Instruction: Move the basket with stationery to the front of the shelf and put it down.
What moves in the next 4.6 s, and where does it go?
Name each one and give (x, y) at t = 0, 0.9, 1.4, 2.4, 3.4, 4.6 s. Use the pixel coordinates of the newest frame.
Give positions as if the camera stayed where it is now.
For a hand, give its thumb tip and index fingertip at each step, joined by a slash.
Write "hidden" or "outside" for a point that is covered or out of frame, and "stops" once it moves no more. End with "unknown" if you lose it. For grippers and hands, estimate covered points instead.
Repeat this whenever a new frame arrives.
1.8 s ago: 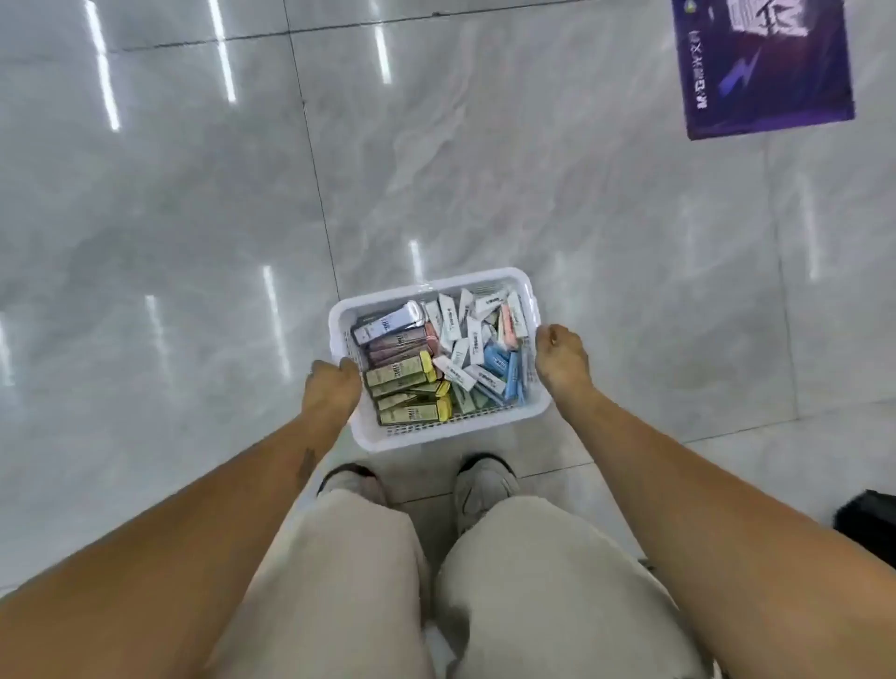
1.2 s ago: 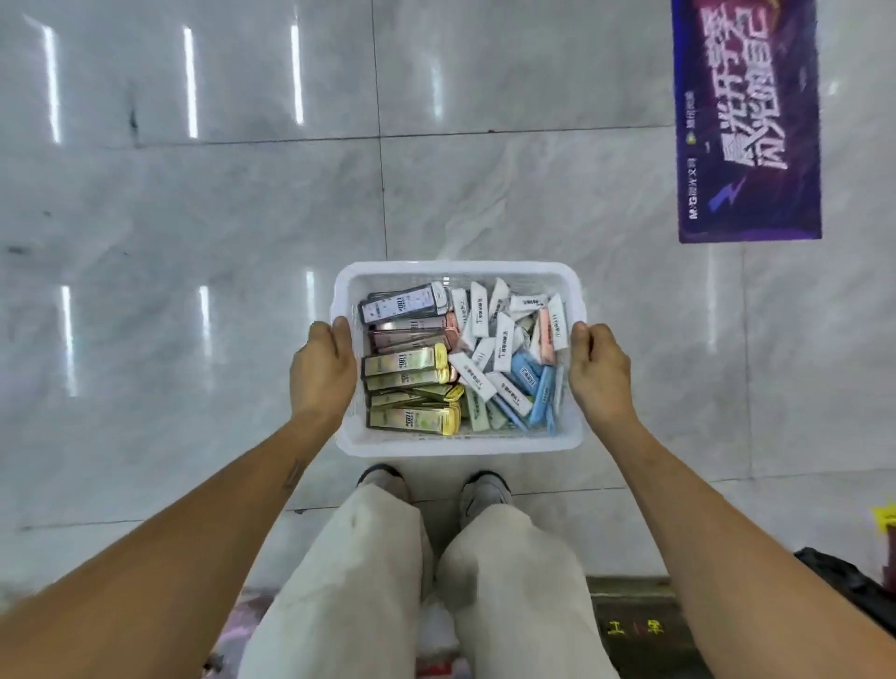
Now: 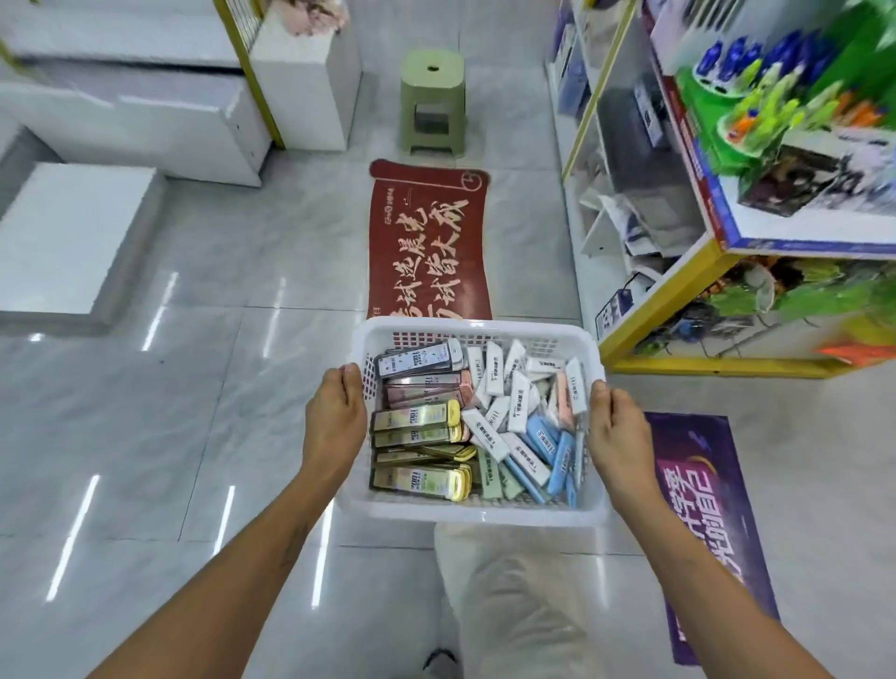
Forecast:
white plastic basket: (476, 421) (442, 29) outside outside (538, 69) (525, 124)
left hand: (351, 361)/(358, 390) outside outside outside (548, 35)/(542, 44) (527, 98)/(526, 101)
right hand: (600, 382)/(592, 410) outside/(511, 26) outside outside (556, 74)/(544, 84) (536, 136)/(530, 141)

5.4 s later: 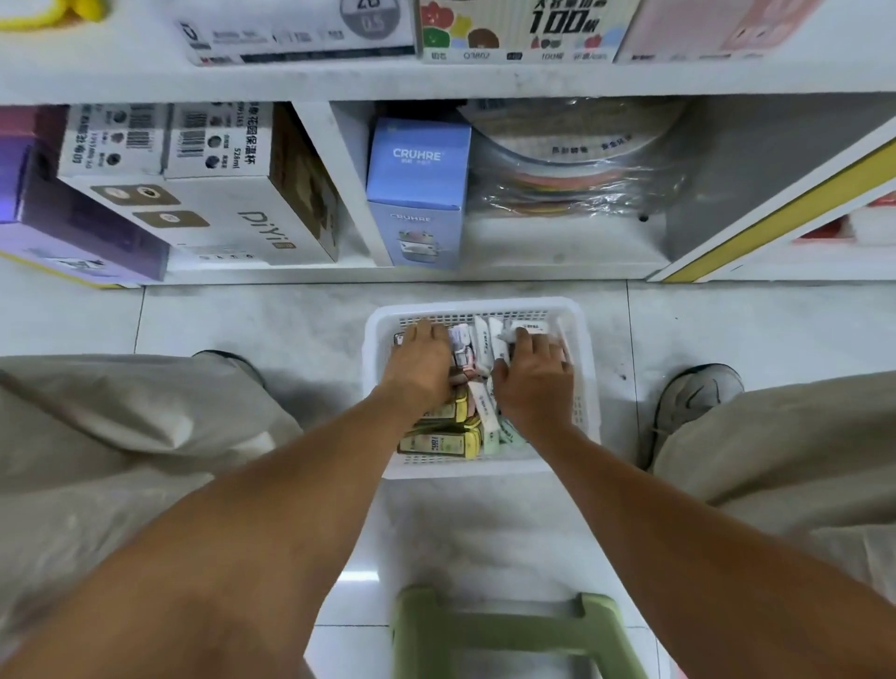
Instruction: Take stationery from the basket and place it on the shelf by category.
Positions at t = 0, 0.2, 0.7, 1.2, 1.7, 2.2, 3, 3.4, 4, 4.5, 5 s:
bunch of pink- and white-capped lead cases: (451, 350) (451, 350) (452, 360) (423, 368) (417, 433) hidden hidden hidden hidden hidden hidden
small white lead case: hidden hidden (505, 356) (500, 346) (536, 305) outside outside outside hidden hidden hidden
left hand: (452, 383)/(439, 333) (456, 384)/(439, 335) (460, 388)/(444, 345) (439, 384)/(436, 359) (454, 354)/(464, 317) outside outside outside outside outside outside
right hand: (506, 363)/(520, 341) (498, 365)/(517, 335) (506, 367)/(512, 347) (504, 361)/(505, 357) (532, 302)/(529, 253) outside outside outside outside outside outside

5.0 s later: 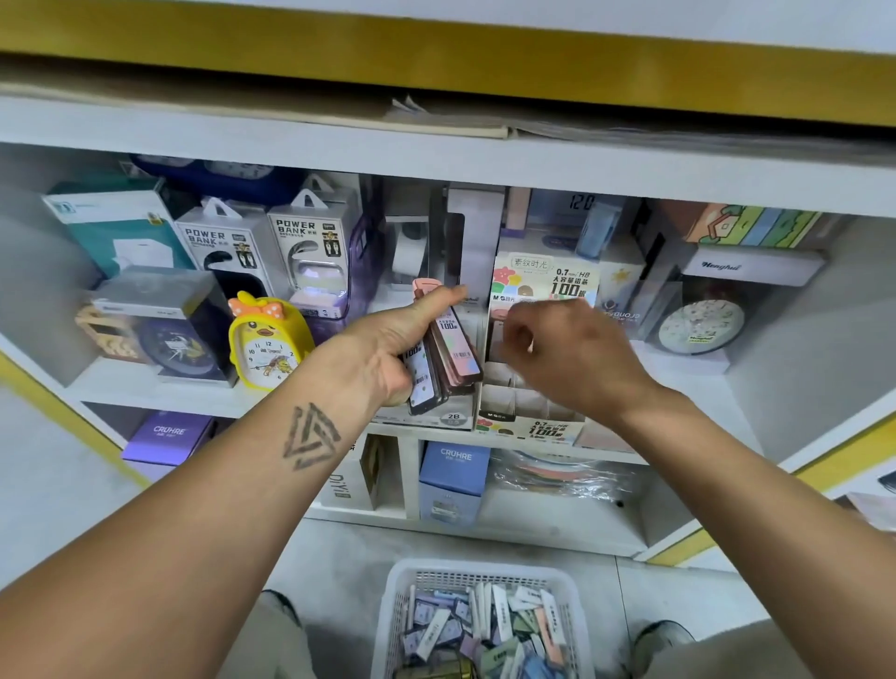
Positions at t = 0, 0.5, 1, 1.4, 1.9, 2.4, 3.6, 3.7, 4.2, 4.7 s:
bunch of pink- and white-capped lead cases: (441, 353) (455, 364) (480, 373) (437, 346) (454, 346) (438, 357) (460, 370) (457, 367) (469, 378) (477, 384)
pink-capped lead case: hidden hidden (530, 349) (528, 325) (507, 338) stops
pink-capped lead case: hidden hidden hidden hidden hidden (538, 320) (511, 342) stops
white-capped lead case: hidden hidden hidden hidden hidden hidden (530, 340) (549, 340) stops
left hand: (478, 299)/(458, 327) (497, 289)/(486, 336) (510, 342)/(519, 341) (462, 325)/(458, 310) (487, 330)/(491, 316) (462, 339)/(470, 328) (496, 350)/(509, 336) (482, 347)/(496, 334) (499, 364)/(504, 350) (520, 370)/(528, 345)
right hand: (497, 343)/(511, 348) (520, 370)/(506, 377) (511, 355)/(522, 307) (540, 300)/(541, 283) (523, 307)/(509, 297) (553, 284)/(561, 274) (560, 302)/(570, 295) (574, 296)/(585, 287) (556, 317)/(546, 311) (521, 321)/(526, 317)

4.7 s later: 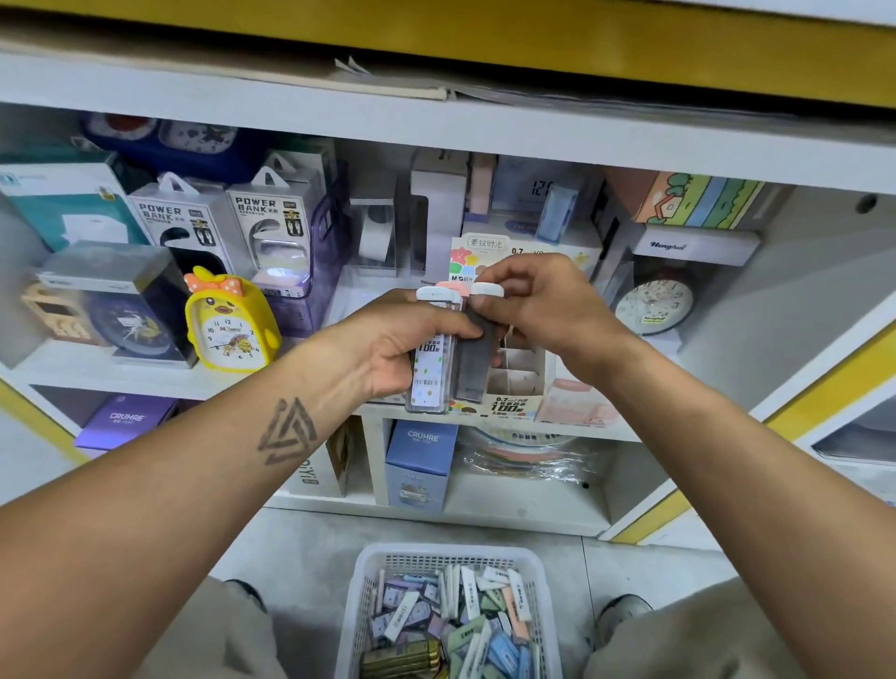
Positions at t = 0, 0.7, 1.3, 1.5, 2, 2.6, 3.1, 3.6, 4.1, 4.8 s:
white-capped lead case: (477, 344) (509, 311) (498, 312) stops
white-capped lead case: hidden hidden (480, 347) (519, 308) (500, 321) (495, 326) stops
white-capped lead case: hidden hidden hidden hidden hidden (544, 307) (532, 309) (498, 313) (494, 318) (494, 333)
pink-capped lead case: hidden hidden hidden hidden hidden (435, 319) (446, 333) (442, 337) (441, 336) (466, 323)
left hand: (476, 341)/(485, 318) (440, 334)/(459, 322) (479, 329)/(490, 319) (440, 324)/(459, 315) (461, 328)/(467, 316) (452, 304)/(464, 299) (451, 320)/(465, 309) (453, 323)/(461, 311) (452, 323)/(455, 310) (464, 336)/(443, 307)
right hand: (477, 295)/(483, 292) (538, 289)/(529, 293) (477, 304)/(486, 299) (523, 268)/(535, 263) (513, 293)/(509, 286) (556, 266)/(555, 259) (544, 273)/(540, 266) (509, 279)/(509, 272) (506, 288)/(502, 284) (480, 287)/(475, 276)

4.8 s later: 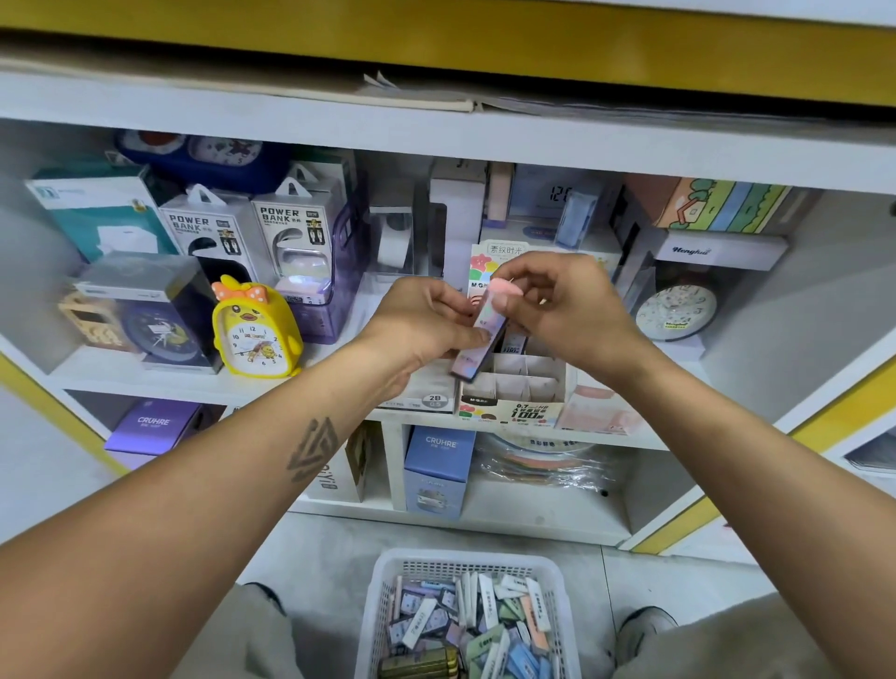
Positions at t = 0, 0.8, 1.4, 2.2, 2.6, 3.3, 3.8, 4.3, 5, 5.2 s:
bunch of mostly yellow-capped lead cases: (419, 664) (419, 664) (419, 664) (419, 664) (439, 669) (418, 664) (423, 673) (428, 665) (442, 642) (457, 612)
small white lead case: hidden hidden hidden hidden (480, 638) (503, 631) (507, 625) (503, 644) (513, 586) (528, 518)
left hand: (484, 342)/(463, 314) (470, 392)/(452, 370) (433, 618)/(429, 591) outside/(435, 634) outside/(435, 634) outside/(434, 645) outside/(453, 653) outside/(450, 643) (462, 601)/(471, 566) (472, 549)/(484, 498)
right hand: (501, 294)/(495, 283) (505, 311)/(486, 301) (520, 625)/(513, 605) (485, 674)/(503, 629) (474, 653)/(486, 620) (496, 640)/(493, 620) (501, 635)/(497, 626) (499, 654)/(500, 648) (511, 550)/(508, 552) (542, 475)/(540, 471)

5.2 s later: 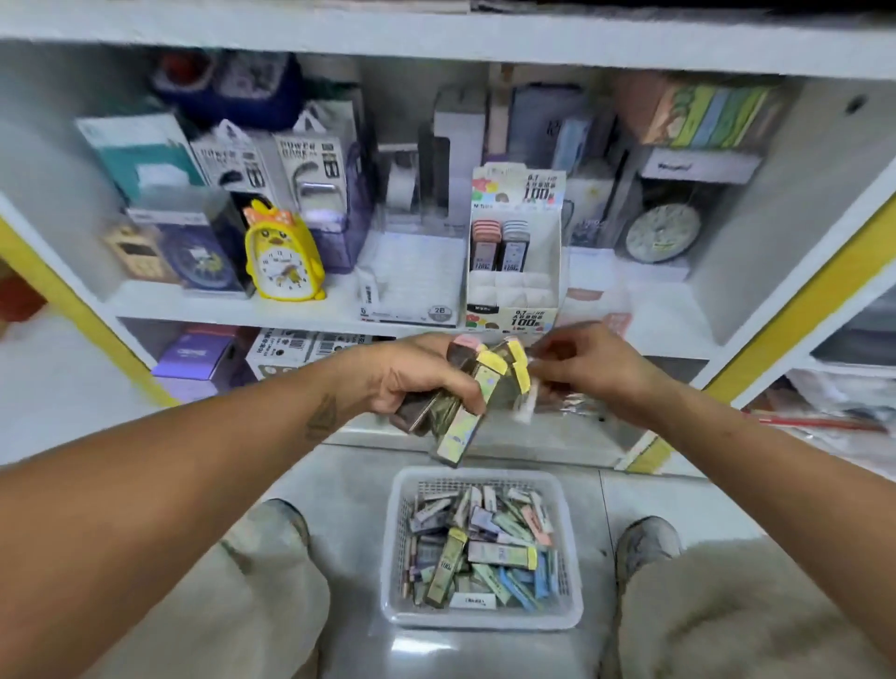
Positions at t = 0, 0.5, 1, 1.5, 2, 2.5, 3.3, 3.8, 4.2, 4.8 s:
bunch of mostly yellow-capped lead cases: (466, 393) (414, 222) (299, 208) (262, 223) (273, 222) (380, 215) (472, 206) (479, 212) (465, 212) (473, 220)
small white lead case: (526, 400) (503, 249) (400, 254) (374, 272) (372, 284) hidden hidden hidden hidden hidden
yellow-capped lead case: hidden hidden hidden hidden hidden (409, 223) (547, 212) stops
yellow-capped lead case: hidden hidden hidden hidden hidden hidden hidden (500, 224) (557, 231) (551, 228)
left hand: (478, 409)/(487, 373) (442, 237)/(433, 224) (336, 226)/(326, 215) (310, 244)/(294, 235) (325, 244)/(312, 237) (429, 228)/(432, 222) (500, 237)/(500, 227) (519, 233)/(518, 225) (491, 216)/(490, 221) (502, 224)/(500, 230)
right hand: (538, 364)/(536, 361) (527, 228)/(528, 219) (409, 235)/(405, 226) (375, 253)/(373, 253) (387, 252)/(363, 255) (408, 205)/(425, 216) (555, 200)/(548, 201) (524, 186)/(526, 191) (564, 193)/(562, 186) (559, 207)/(559, 195)

